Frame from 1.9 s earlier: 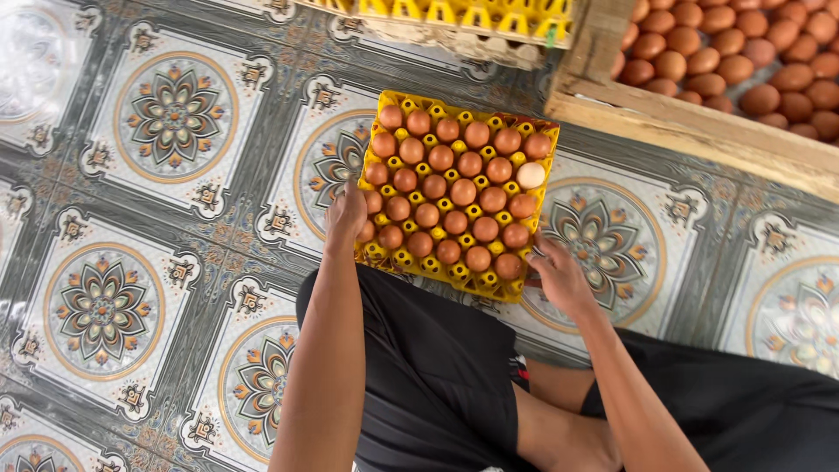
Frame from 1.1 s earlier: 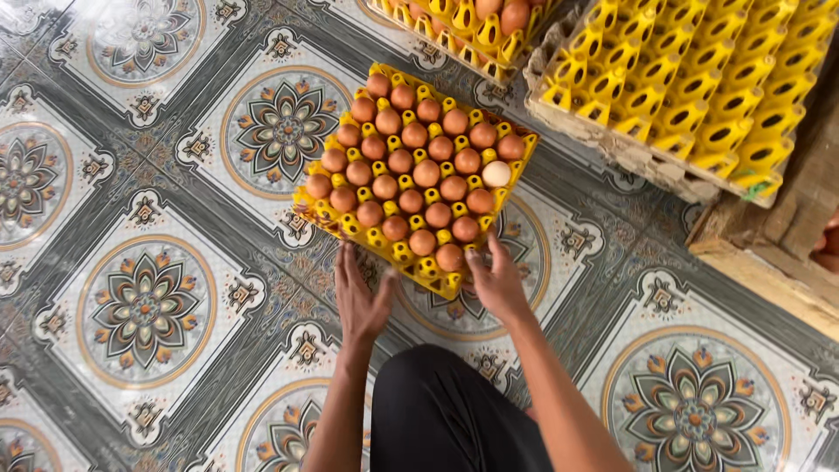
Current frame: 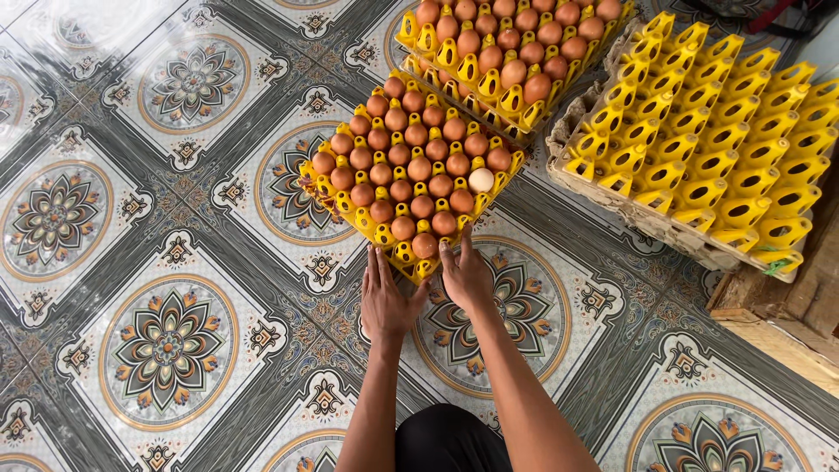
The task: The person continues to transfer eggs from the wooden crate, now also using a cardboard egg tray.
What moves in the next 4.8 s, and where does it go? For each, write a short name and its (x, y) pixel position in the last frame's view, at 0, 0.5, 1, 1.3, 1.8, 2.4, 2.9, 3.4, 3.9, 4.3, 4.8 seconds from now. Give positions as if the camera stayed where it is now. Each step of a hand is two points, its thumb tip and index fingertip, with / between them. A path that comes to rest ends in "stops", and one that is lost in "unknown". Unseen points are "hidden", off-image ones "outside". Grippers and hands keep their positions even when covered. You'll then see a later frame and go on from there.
yellow plastic egg tray: (701, 138) (701, 138) (701, 138) (688, 135) (813, 221) outside (718, 446) (710, 432) (692, 414) (677, 423) (651, 438)
left hand: (430, 281)/(378, 250) (421, 280)/(373, 270) (615, 146)/(568, 144) (601, 143)/(551, 143) (695, 246)/(625, 218) outside outside/(640, 456) outside/(651, 445) outside/(647, 463) outside (748, 434)/(736, 438)
right hand: (444, 241)/(471, 225) (502, 326)/(507, 354) (777, 204)/(809, 190) (732, 189)/(796, 171) outside outside outside outside outside outside outside

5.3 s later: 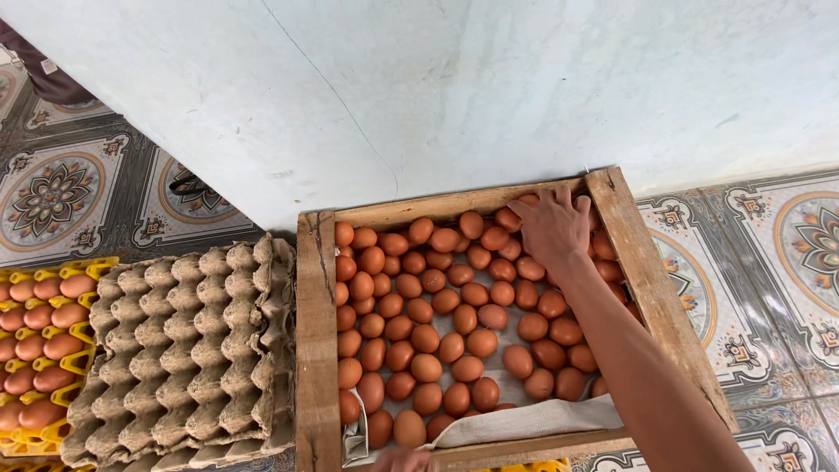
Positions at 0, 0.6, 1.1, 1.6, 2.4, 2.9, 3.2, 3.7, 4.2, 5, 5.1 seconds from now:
brown egg: (528, 203) (596, 321) (593, 421) outside (532, 460) stops
brown egg: hidden (452, 242) (460, 322) outside outside outside (502, 469) stops
brown egg: hidden hidden hidden hidden hidden hidden hidden hidden (475, 218) (496, 275) (496, 296)
brown egg: hidden hidden hidden hidden hidden hidden hidden hidden hidden (367, 235) (372, 256)
left hand: (440, 417)/(440, 431) (441, 255)/(446, 238) (466, 342)/(459, 303) outside outside outside/(498, 455) outside/(494, 451) outside (406, 384)/(402, 380) (382, 266)/(386, 249) (399, 281)/(394, 264)
right hand: (528, 221)/(512, 209) (586, 329)/(578, 302) (562, 434)/(588, 398) outside outside outside outside (562, 436)/(560, 427) (470, 237)/(462, 223) (493, 286)/(484, 274) (493, 303)/(479, 287)

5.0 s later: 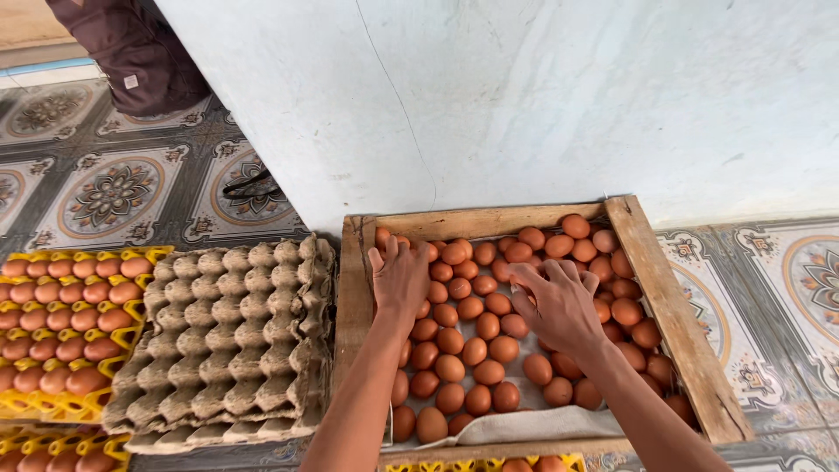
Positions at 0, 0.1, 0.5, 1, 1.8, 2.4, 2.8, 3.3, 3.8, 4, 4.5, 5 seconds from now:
brown egg: (522, 279) (523, 296) (527, 432) outside outside stops
brown egg: (400, 245) (405, 261) (436, 424) outside outside stops
brown egg: hidden hidden hidden hidden hidden hidden hidden (448, 250) (465, 292) (473, 311) (482, 400) outside
brown egg: hidden hidden hidden hidden hidden hidden hidden hidden (380, 258) (385, 262) (396, 348) outside
left hand: (414, 271)/(418, 256) (431, 283)/(428, 267) (448, 471)/(434, 421) outside outside/(451, 471) outside (395, 293)/(395, 285) (387, 278)/(392, 261) (382, 275)/(387, 257) (386, 278)/(392, 254) (411, 363)/(397, 326) outside
right hand: (519, 289)/(511, 278) (520, 300)/(507, 287) (503, 452)/(530, 418) outside/(478, 471) (509, 459)/(511, 441) (505, 446)/(510, 451) (464, 296)/(473, 277) (446, 262)/(446, 244) (458, 302)/(455, 277) (465, 320)/(456, 291) (463, 398)/(463, 368) outside

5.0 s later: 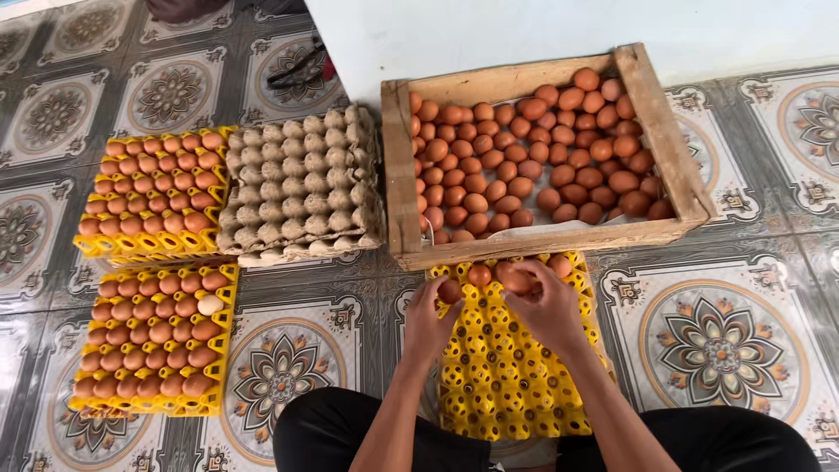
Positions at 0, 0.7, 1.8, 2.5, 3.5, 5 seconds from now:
brown egg: (518, 281) (515, 326) (485, 304) stops
brown egg: hidden hidden hidden hidden (532, 147) (525, 302)
brown egg: hidden hidden hidden hidden (446, 138) (456, 308)
left hand: (459, 303)/(445, 279) (457, 297)/(456, 271) (459, 285)/(460, 272) (476, 220)/(472, 215) (446, 174)/(449, 152) (461, 320)/(461, 296)
right hand: (506, 299)/(510, 271) (508, 338)/(516, 312) (488, 318)/(482, 292) (549, 144)/(540, 128) (528, 160)/(515, 140) (525, 317)/(519, 287)

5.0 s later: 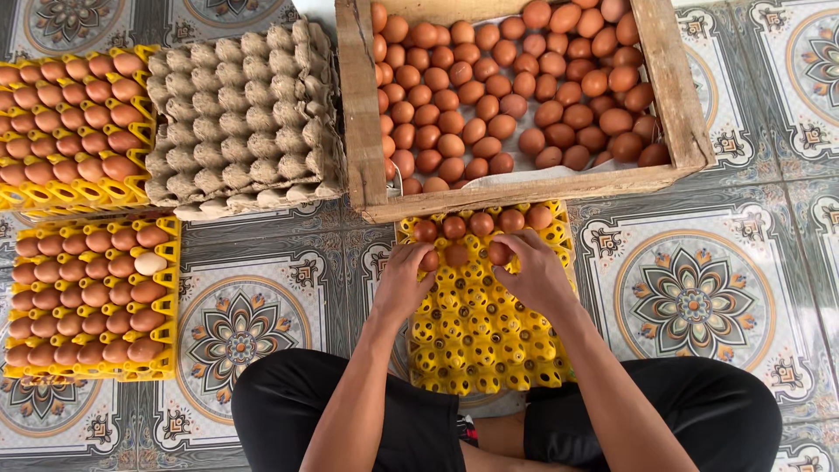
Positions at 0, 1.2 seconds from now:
brown egg: (499, 253) (466, 254)
right hand: (499, 269)/(494, 238) (458, 262)/(449, 242)

